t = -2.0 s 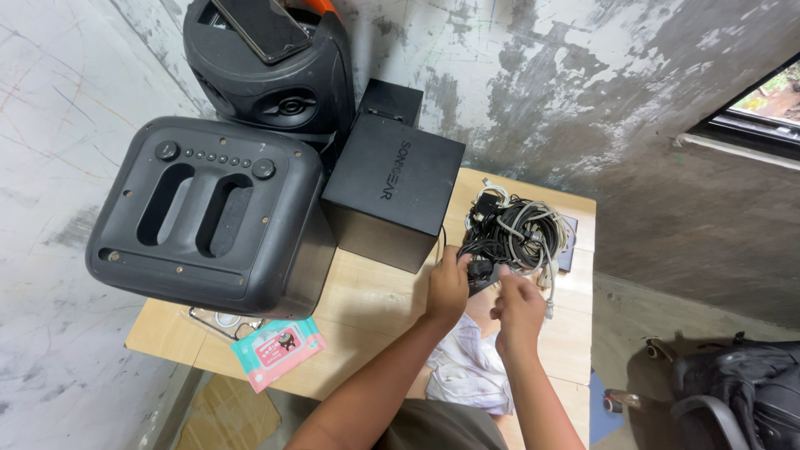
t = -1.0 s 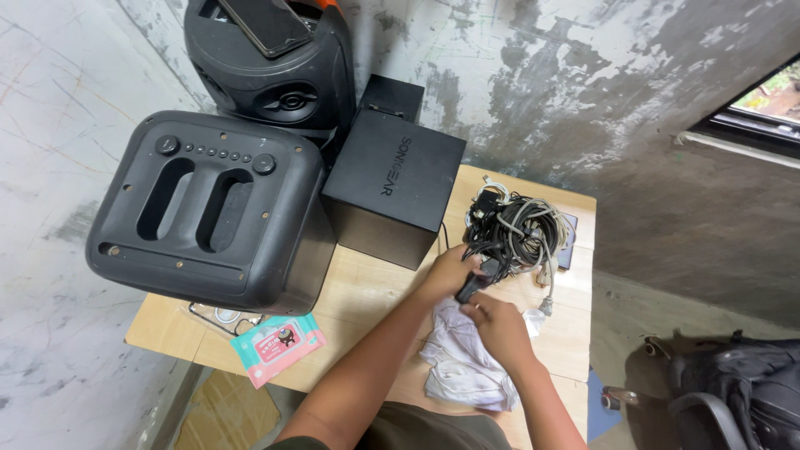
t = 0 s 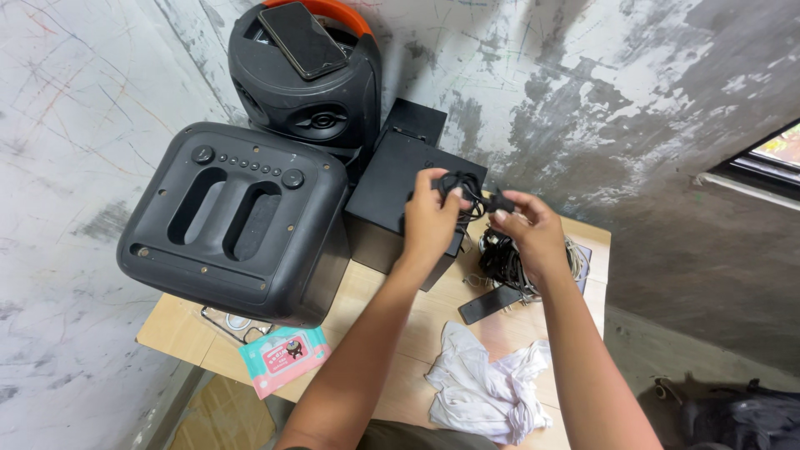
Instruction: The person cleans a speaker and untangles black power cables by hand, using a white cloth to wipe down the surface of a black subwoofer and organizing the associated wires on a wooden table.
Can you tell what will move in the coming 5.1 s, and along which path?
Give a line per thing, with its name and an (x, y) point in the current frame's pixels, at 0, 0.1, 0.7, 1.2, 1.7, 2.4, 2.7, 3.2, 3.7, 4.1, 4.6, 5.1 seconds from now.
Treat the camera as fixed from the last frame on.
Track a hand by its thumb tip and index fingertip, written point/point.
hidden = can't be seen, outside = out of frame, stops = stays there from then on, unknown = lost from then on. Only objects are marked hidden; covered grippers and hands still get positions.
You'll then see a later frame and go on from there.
coiled black power cable with plug: (465, 196) (450, 195) (513, 105) stops
black SonicGear subwoofer: (398, 200) (398, 200) (422, 199) (428, 201) (455, 190) (480, 167) (478, 156) (473, 156) (487, 155) stops
white cloth: (485, 386) (485, 386) (485, 386) (485, 386) (485, 386) (485, 386) (485, 386) (481, 383) (439, 354) (428, 327) (415, 333) (421, 327)
teal and pink wet wipes pack: (285, 357) (285, 357) (285, 357) (285, 357) (285, 357) (285, 357) (285, 357) (285, 357) (285, 357) (285, 357) (280, 348) (242, 338)
left hand: (457, 191)/(445, 178) (434, 188)/(423, 175) (407, 186)/(374, 162) (394, 177)/(368, 183) (440, 203)/(376, 190) (490, 195)/(427, 211) (488, 177)/(427, 193) (482, 188)/(433, 197) (432, 338)/(435, 333) (401, 330)/(404, 322) (271, 354)/(239, 362) (262, 354)/(270, 338)
right hand: (499, 214)/(504, 195) (489, 200)/(494, 180) (459, 236)/(489, 205) (444, 251)/(477, 214) (513, 205)/(520, 190) (537, 152)/(535, 139) (557, 192)/(550, 181) (481, 428)/(498, 387) (442, 360)/(459, 329) (422, 356)/(429, 315) (375, 365)/(385, 329) (271, 314)/(286, 304)

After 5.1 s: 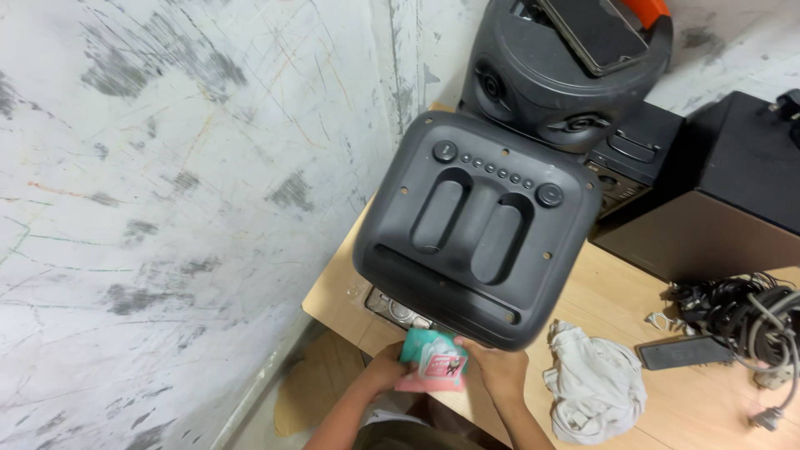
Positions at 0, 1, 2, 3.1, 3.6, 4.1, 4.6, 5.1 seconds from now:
white cloth: (594, 382) (594, 382) (594, 382) (577, 291) outside outside (558, 400) (592, 310)
teal and pink wet wipes pack: (432, 361) (476, 225) stops
clear phone case in plastic wrap: (398, 310) (405, 306) (461, 221) (451, 219) stops
left hand: (418, 365)/(421, 347) (329, 242)/(317, 224) (444, 231)/(412, 169) (470, 418)/(474, 410) outside/(590, 443) outside/(501, 440) outside/(545, 411) (457, 418)/(453, 371)
right hand: (459, 340)/(470, 330) (426, 328)/(431, 343) (538, 390)/(533, 379) (555, 311)/(573, 291) outside outside (565, 407)/(575, 398) (553, 334)/(566, 313)

